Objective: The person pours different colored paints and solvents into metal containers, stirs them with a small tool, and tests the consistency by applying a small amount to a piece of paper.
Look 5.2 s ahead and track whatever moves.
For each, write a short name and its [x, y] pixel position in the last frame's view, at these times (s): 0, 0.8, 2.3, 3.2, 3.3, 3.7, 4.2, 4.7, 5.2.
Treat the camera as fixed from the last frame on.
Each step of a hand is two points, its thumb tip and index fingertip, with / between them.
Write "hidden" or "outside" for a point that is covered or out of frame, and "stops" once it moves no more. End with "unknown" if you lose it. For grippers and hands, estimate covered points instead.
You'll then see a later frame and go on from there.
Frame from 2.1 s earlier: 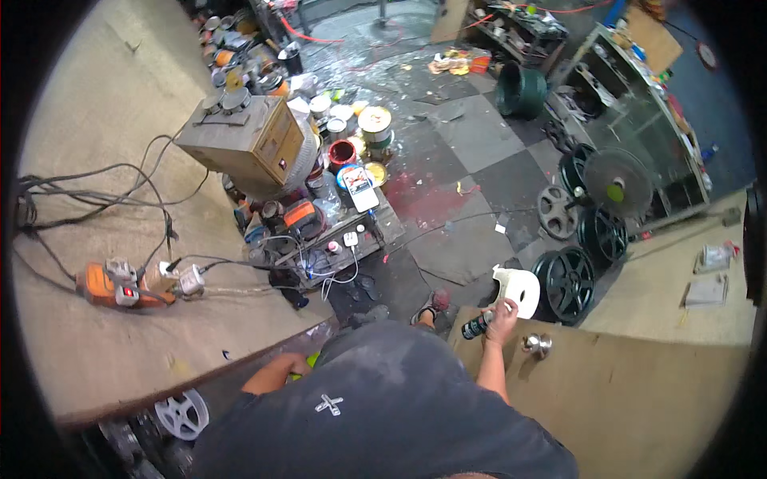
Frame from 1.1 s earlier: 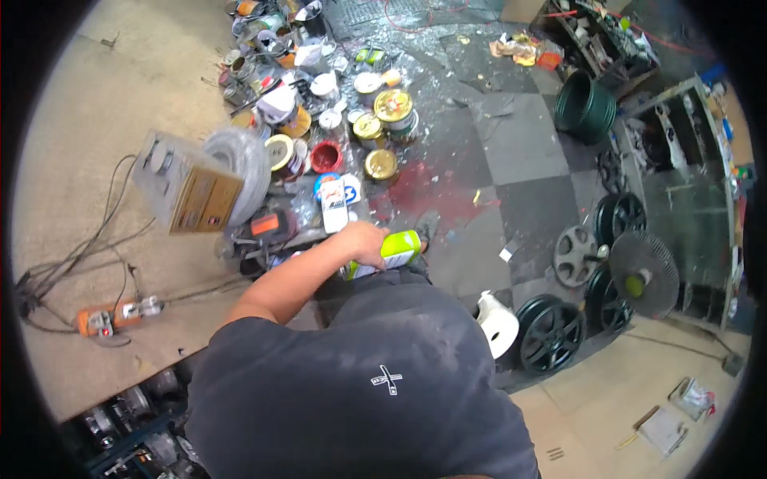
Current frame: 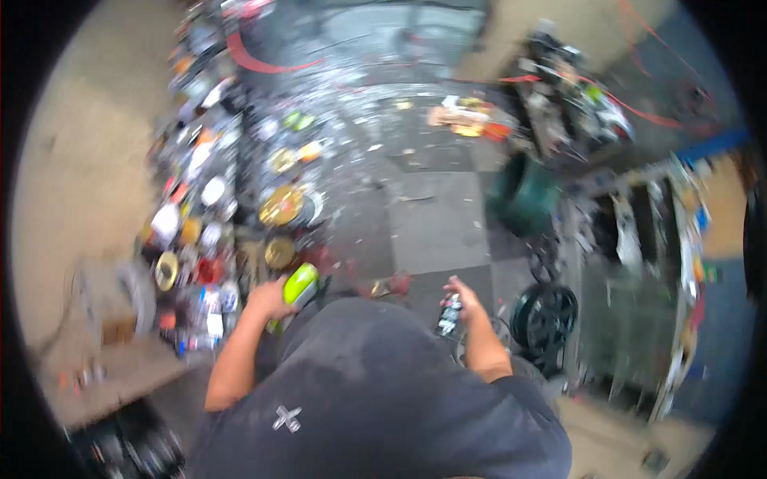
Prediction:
black bottle with clear cap: [449, 315] hidden [314, 125] [227, 135] stops
green rectangular tin with shiny top: [298, 287] [288, 262] [349, 289] [342, 264] [323, 243] [263, 166] [269, 156] [301, 170] [327, 161]
left hand: [296, 311]/[284, 281] [294, 281]/[281, 271] [361, 283]/[354, 295] [344, 250]/[338, 281] [326, 232]/[315, 263] [272, 172]/[258, 181] [248, 156]/[239, 146] [278, 180]/[275, 171] [307, 162]/[301, 164]
right hand: [451, 279]/[444, 290] [421, 226]/[424, 230] [314, 126]/[315, 116] [234, 139]/[226, 132] [234, 141]/[223, 133] [269, 152]/[243, 159] [300, 155]/[290, 156] [330, 175]/[323, 171] [357, 165]/[346, 163]

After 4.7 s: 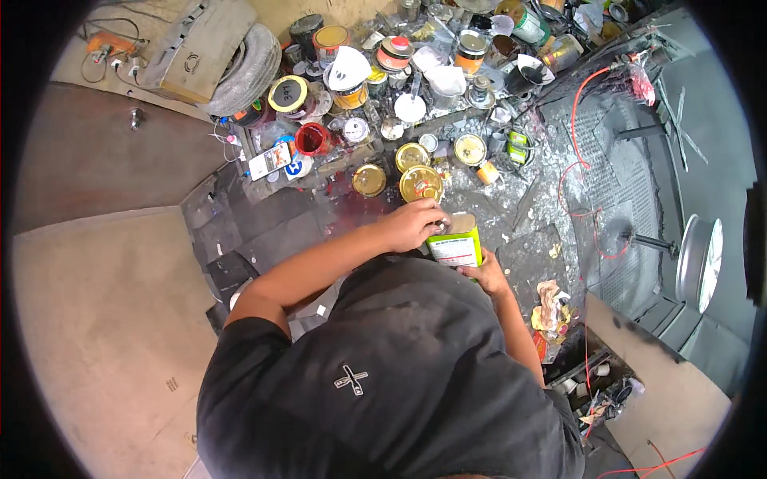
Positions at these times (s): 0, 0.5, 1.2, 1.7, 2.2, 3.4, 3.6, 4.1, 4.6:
green rectangular tin with shiny top: [455, 243] [471, 265] [469, 279] [436, 253] [372, 212] [316, 246] [326, 227] [429, 229] [493, 309]
small dark-handled cutting tool: hidden hidden hidden hidden hidden hidden [410, 110] [454, 253] [511, 327]
small round tin cap: [440, 226] [446, 243] [455, 266] [395, 227] hidden hidden hidden hidden hidden
left hand: [437, 231]/[447, 223] [465, 257]/[461, 246] [455, 277]/[454, 257] [393, 216]/[398, 226] [355, 234]/[353, 201] [310, 263]/[303, 239] [323, 239]/[315, 216] [415, 239]/[425, 211] [483, 316]/[501, 303]
right hand: [457, 272]/[461, 253] [474, 290]/[475, 271] [472, 301]/[475, 283] [447, 281]/[452, 261] [392, 235]/[386, 203] [394, 102]/[398, 100] [406, 116]/[406, 111] [451, 257]/[456, 245] [500, 329]/[512, 323]

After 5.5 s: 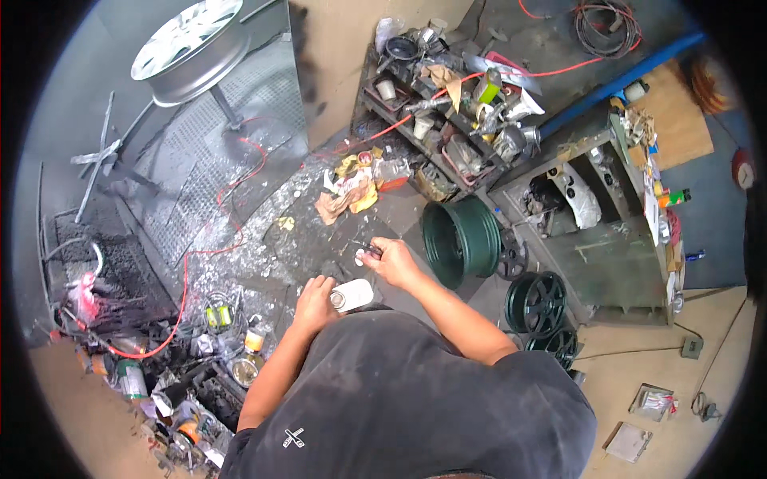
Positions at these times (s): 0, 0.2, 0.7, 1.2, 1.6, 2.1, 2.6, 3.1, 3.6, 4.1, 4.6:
green rectangular tin with shiny top: [351, 296] [329, 262] [293, 283] [339, 294] [331, 261] [341, 288] [357, 315] [369, 364] [374, 405] [384, 389] [337, 419]
green rectangular tin with dull top: [488, 87] [488, 87] [488, 87] [488, 87] [488, 87] [478, 96] [488, 65] [321, 138] [231, 283] [189, 352] [170, 367]
small dark-handled cutting tool: [369, 249] [395, 193] [502, 76] [493, 71] [508, 72] [466, 70] [403, 73] [315, 90] [205, 252] [174, 331] [159, 344]
left hand: [345, 311]/[333, 288] [321, 277]/[313, 255] [305, 295]/[277, 290] [350, 304]/[321, 302] [344, 273]/[319, 274] [356, 298]/[326, 305] [375, 318]/[356, 332] [385, 361]/[373, 377] [385, 397]/[386, 412] [390, 382]/[396, 398] [342, 411]/[349, 425]
right hand: [360, 259]/[379, 260] [385, 198]/[399, 200] [498, 81]/[504, 82] [491, 76]/[496, 75] [497, 72]/[505, 77] [473, 80]/[488, 81] [474, 44]/[478, 35] [327, 111]/[318, 98] [224, 256]/[206, 243] [187, 332]/[173, 322] [170, 347]/[160, 335]

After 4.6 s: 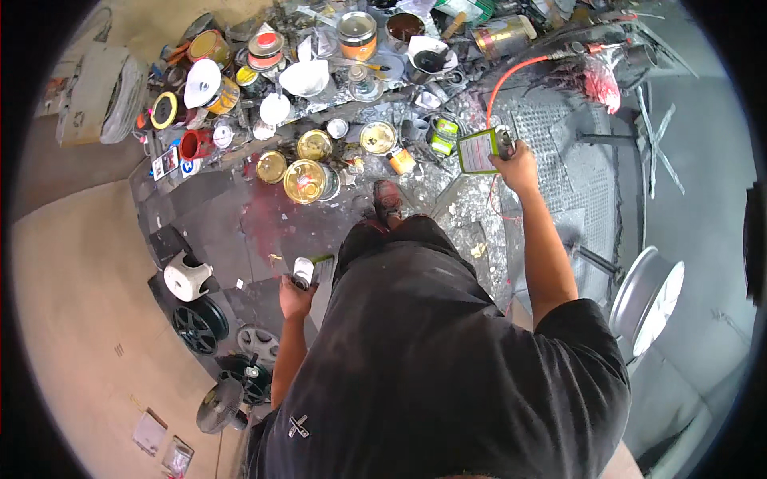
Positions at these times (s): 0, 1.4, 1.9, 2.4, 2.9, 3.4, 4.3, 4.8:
green rectangular tin with shiny top: [306, 271] [382, 257] [379, 280] [349, 265] [315, 262] [316, 258] [348, 254] [361, 276]
green rectangular tin with dull top: [482, 151] [443, 27] stops
small dark-handled cutting tool: [505, 143] [455, 24] [475, 63] [463, 66] [452, 69] [453, 68] outside hidden
black cup with paper strainer: [427, 60] [427, 60] [427, 60] [428, 61] [429, 59] [430, 60] outside outside
left hand: [316, 285]/[294, 279] [392, 276]/[366, 279] [395, 293]/[367, 298] [364, 277]/[336, 278] [326, 276]/[301, 276] [326, 272]/[300, 272] [362, 268]/[336, 269] [376, 289]/[351, 292]
right hand: [494, 159]/[511, 154] [443, 34]/[456, 36] [463, 62]/[462, 67] [447, 74]/[440, 77] [440, 74]/[444, 73] [439, 79]/[446, 75] outside outside

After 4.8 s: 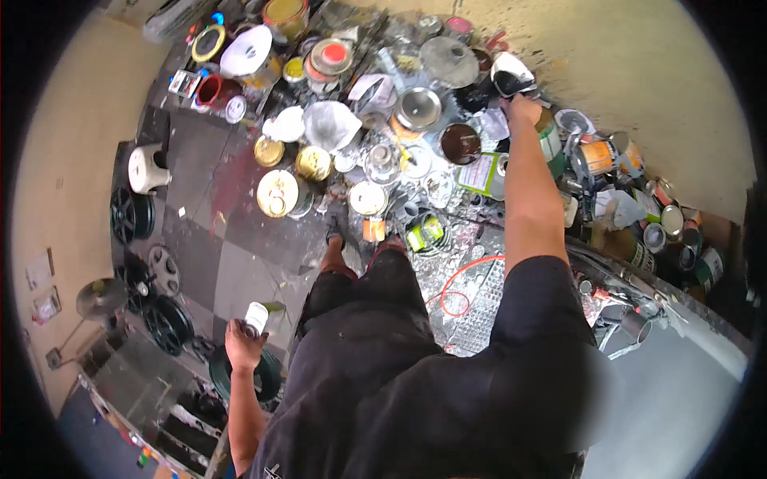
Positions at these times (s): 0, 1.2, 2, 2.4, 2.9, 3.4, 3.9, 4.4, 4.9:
green rectangular tin with shiny top: [260, 319] [451, 186] [448, 193] stops
small dark-handled cutting tool: hidden [460, 310] [360, 286] [284, 283] [211, 277] [225, 249] [240, 251] [219, 243] [200, 284]
left hand: [265, 337]/[244, 326] [455, 208]/[428, 182] [360, 295]/[360, 282] [288, 292]/[286, 283] [213, 280]/[214, 283] [223, 246]/[229, 245] [231, 254]/[248, 253] [217, 249]/[211, 247] [202, 289]/[199, 291]
right hand: [510, 95]/[518, 101] [464, 318]/[457, 320] [367, 286]/[363, 272] [366, 251]/[366, 249] [294, 260]/[296, 253] [277, 234]/[279, 229] [246, 235]/[242, 238] [347, 243]/[351, 241] [344, 179]/[363, 175]

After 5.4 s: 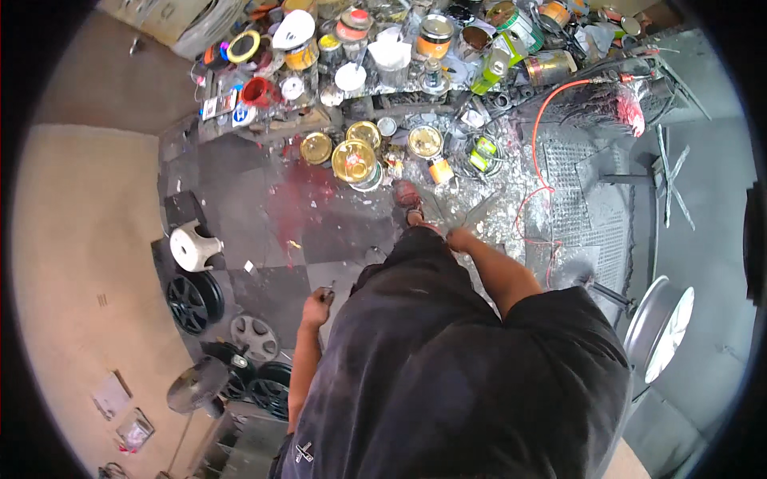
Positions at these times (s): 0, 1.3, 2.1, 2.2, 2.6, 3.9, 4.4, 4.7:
small dark-handled cutting tool: [328, 293] hidden hidden hidden hidden [477, 58] hidden hidden
long metal pliers: hidden hidden hidden hidden hidden [540, 171] [531, 116] [542, 51]
left hand: [333, 294]/[331, 295] [344, 345]/[349, 345] [346, 344]/[347, 347] [348, 347]/[348, 349] [325, 336]/[324, 334] [482, 58]/[482, 54] [492, 72]/[490, 67] [495, 73]/[495, 68]
right hand: [443, 249]/[447, 244] [421, 171]/[424, 164] [386, 127]/[391, 130] [387, 128]/[392, 130] [408, 162]/[407, 165] [534, 188]/[535, 185] [537, 138]/[539, 125] [538, 75]/[548, 59]

